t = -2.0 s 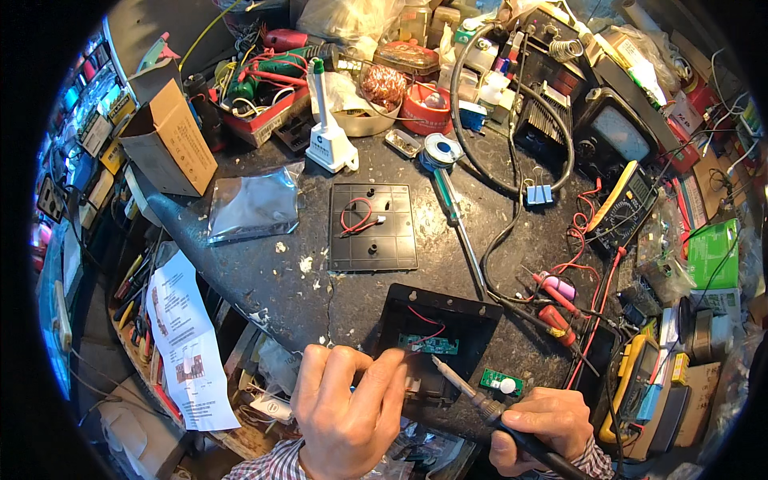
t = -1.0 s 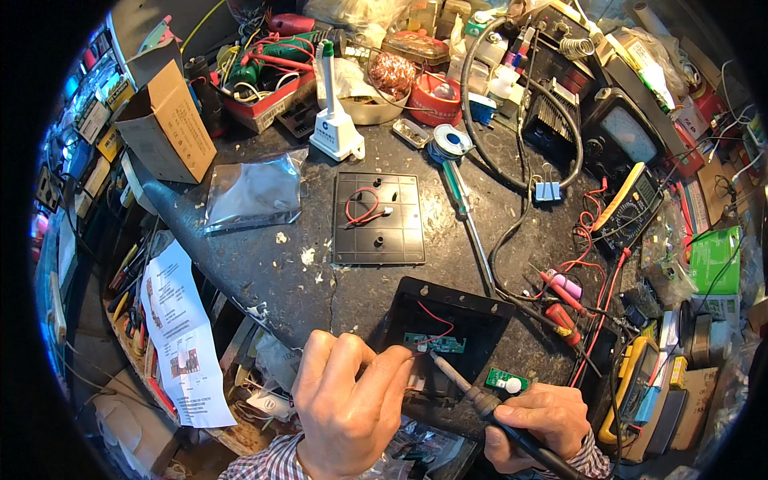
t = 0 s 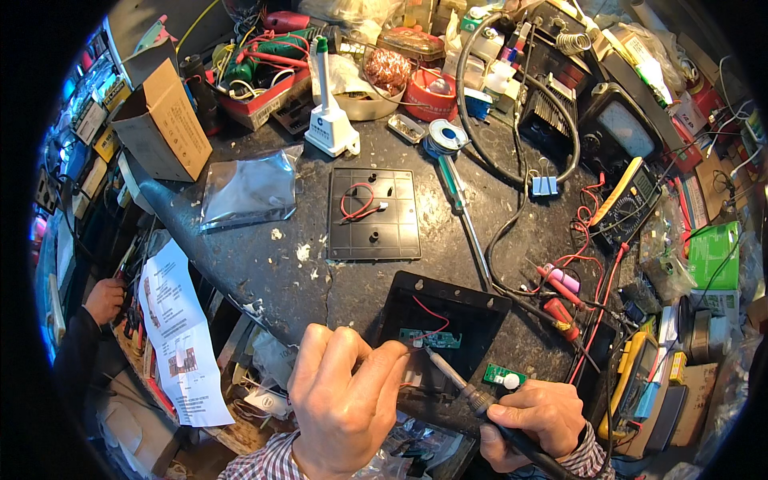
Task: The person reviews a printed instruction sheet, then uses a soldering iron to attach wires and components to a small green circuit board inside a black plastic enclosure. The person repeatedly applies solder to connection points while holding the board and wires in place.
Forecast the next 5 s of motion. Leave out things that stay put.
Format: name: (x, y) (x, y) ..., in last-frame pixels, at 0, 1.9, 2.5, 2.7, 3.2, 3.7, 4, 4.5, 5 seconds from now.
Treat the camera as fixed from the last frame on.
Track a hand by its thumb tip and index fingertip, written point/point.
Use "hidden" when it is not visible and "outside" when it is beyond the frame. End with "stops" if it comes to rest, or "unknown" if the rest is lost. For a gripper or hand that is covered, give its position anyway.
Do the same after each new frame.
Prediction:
soldering iron: (486, 407) (527, 411) (547, 412) (554, 413) (554, 413) (551, 414) (552, 413) (594, 358) (553, 358)
thin red wire: (416, 343) (416, 352) (423, 376) (422, 375) (421, 373) (421, 373) (421, 374) (420, 374) (425, 388)
left hand: (394, 360)/(395, 348) (395, 362)/(398, 352) (405, 380)/(406, 369) (408, 379)/(407, 366) (406, 376)/(407, 364) (405, 377)/(406, 365) (404, 377)/(407, 364) (406, 378)/(402, 368) (402, 391)/(401, 380)
right hand: (489, 418)/(496, 411) (523, 442)/(545, 416) (541, 442)/(574, 415) (547, 440)/(582, 413) (550, 441)/(582, 414) (546, 442)/(577, 414) (548, 443)/(578, 414) (545, 400)/(571, 384) (504, 394)/(529, 374)

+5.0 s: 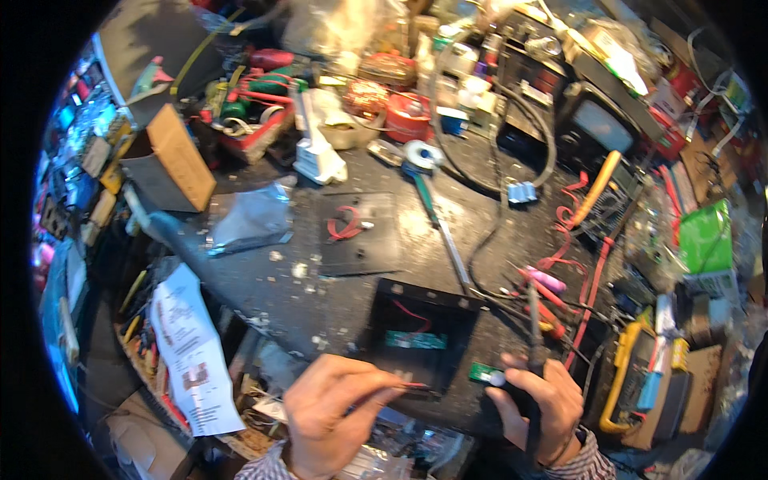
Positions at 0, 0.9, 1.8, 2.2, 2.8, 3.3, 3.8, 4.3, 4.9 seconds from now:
soldering iron: (538, 354) (545, 341) hidden hidden (564, 352) (521, 382) (496, 362) (491, 376) (495, 381)
small green circuit board with white dome: (490, 376) (494, 375) hidden hidden (512, 373) (462, 398) (450, 376) (444, 386) (455, 380)
thin red wire: (414, 386) (420, 358) hidden hidden (431, 365) (416, 387) (421, 403) (412, 390) (421, 399)
left hand: (394, 391)/(391, 379) (405, 373)/(396, 363) (429, 372)/(409, 366) (431, 373)/(412, 366) (415, 369)/(407, 360) (401, 395)/(398, 382) (415, 406)/(412, 400) (411, 403)/(405, 397) (418, 407)/(414, 395)
right hand: (494, 392)/(512, 370) (511, 379)/(523, 360) (515, 373)/(528, 350) (521, 372)/(532, 349) (533, 380)/(541, 368) (466, 413)/(488, 402) (455, 397)/(467, 379) (460, 415)/(452, 391) (465, 415)/(453, 397)

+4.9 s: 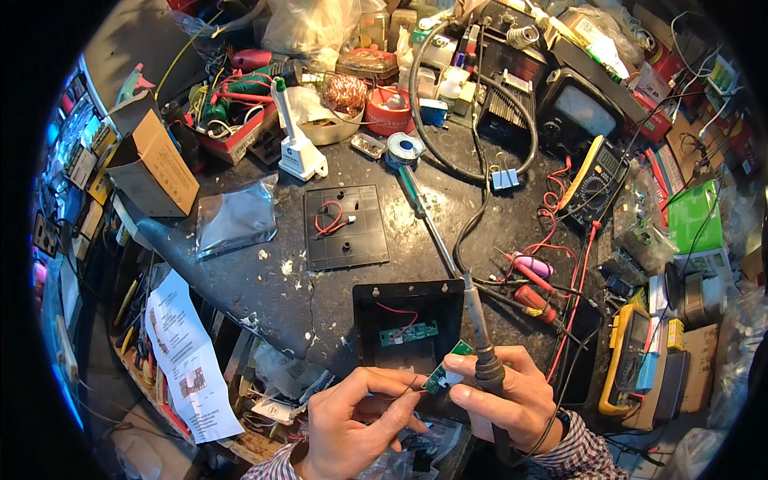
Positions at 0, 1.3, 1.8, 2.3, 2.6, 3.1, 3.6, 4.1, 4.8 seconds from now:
soldering iron: (488, 367) (507, 361) (519, 356) (566, 362) (587, 314) (596, 322) (599, 336) (583, 352) (532, 389)
small green circuit board with white dome: (449, 368) (454, 395) (475, 387) (453, 372) stops
black plastic enclosure: (409, 332) (408, 330) (404, 297) (403, 279) stops
thin red wire: (416, 390) (380, 363) (375, 318) (357, 313) stops
left hand: (414, 398)/(409, 386) (448, 410)/(443, 379) (398, 368)/(417, 349) (201, 434)/(197, 431) (236, 458)/(224, 452) outside/(221, 460) unknown
right hand: (461, 404)/(447, 386) (461, 405)/(482, 383) (480, 391)/(495, 372) (573, 397)/(577, 347) (615, 348)/(606, 303) (592, 374)/(586, 332) (583, 389)/(580, 353) (532, 436)/(565, 386) (502, 428)/(496, 425)

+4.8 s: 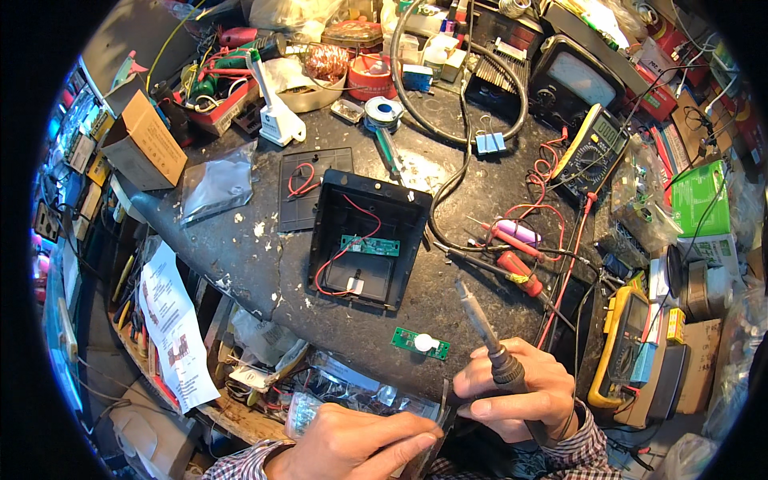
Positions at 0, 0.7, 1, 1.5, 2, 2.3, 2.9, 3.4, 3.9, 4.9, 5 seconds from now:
soldering iron: (506, 370) (494, 375) (560, 349) (549, 367) (520, 390) (514, 389) stops
short piece of solder wire: (443, 401) (447, 403) (432, 376) (435, 367) (434, 362) (433, 361) (433, 361) (432, 362) (432, 361) hidden hidden
left hand: (429, 442)/(434, 433) (433, 415)/(431, 404) (416, 392)/(416, 381) (421, 385)/(421, 377) (423, 381)/(422, 368) stops
right hand: (471, 411)/(461, 406) (475, 410)/(464, 392) (586, 398)/(565, 333) (563, 387)/(571, 360) (521, 409)/(550, 385) (514, 407)/(543, 383) (512, 405)/(540, 382) (509, 410)/(536, 386) (513, 401)/(541, 379) stops

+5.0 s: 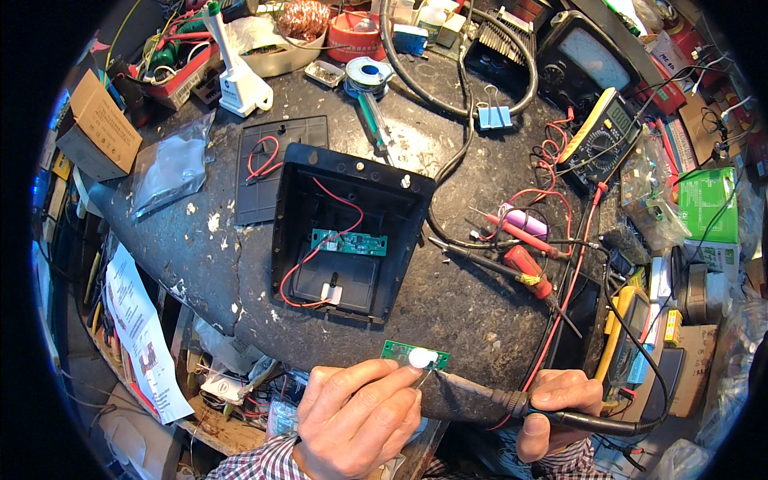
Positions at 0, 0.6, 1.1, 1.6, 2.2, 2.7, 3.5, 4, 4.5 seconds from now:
soldering iron: (517, 403) (518, 407) (512, 404) (510, 407) (511, 408) (533, 413) (505, 409) stops
right hand: (519, 421)/(548, 395) (521, 425)/(550, 399) (512, 424)/(543, 398) (506, 426)/(541, 399) (506, 426)/(540, 401) (536, 434)/(562, 405) (497, 430)/(533, 405) stops

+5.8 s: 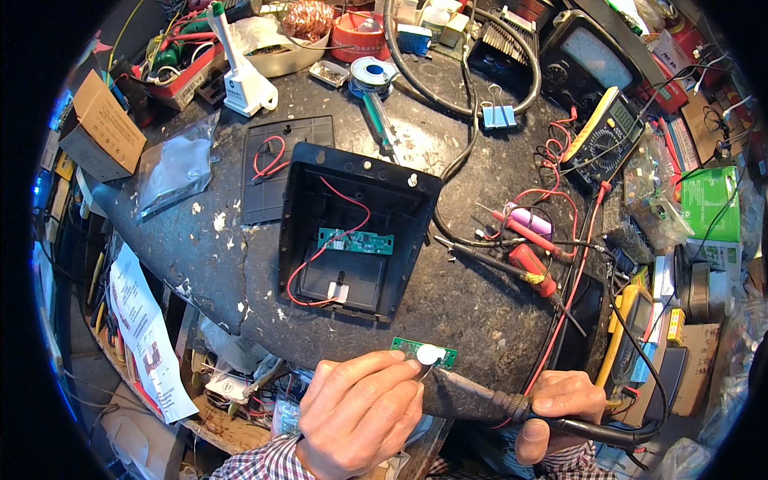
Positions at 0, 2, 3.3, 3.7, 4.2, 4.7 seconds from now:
soldering iron: (517, 407) hidden (541, 323) (497, 301) (483, 300) (483, 305)
small green circuit board with white dome: (425, 353) hidden (427, 360) (422, 357) (421, 351) (406, 349)
thin red wire: (290, 278) (290, 278) (290, 278) (300, 278) (344, 331) (347, 322)

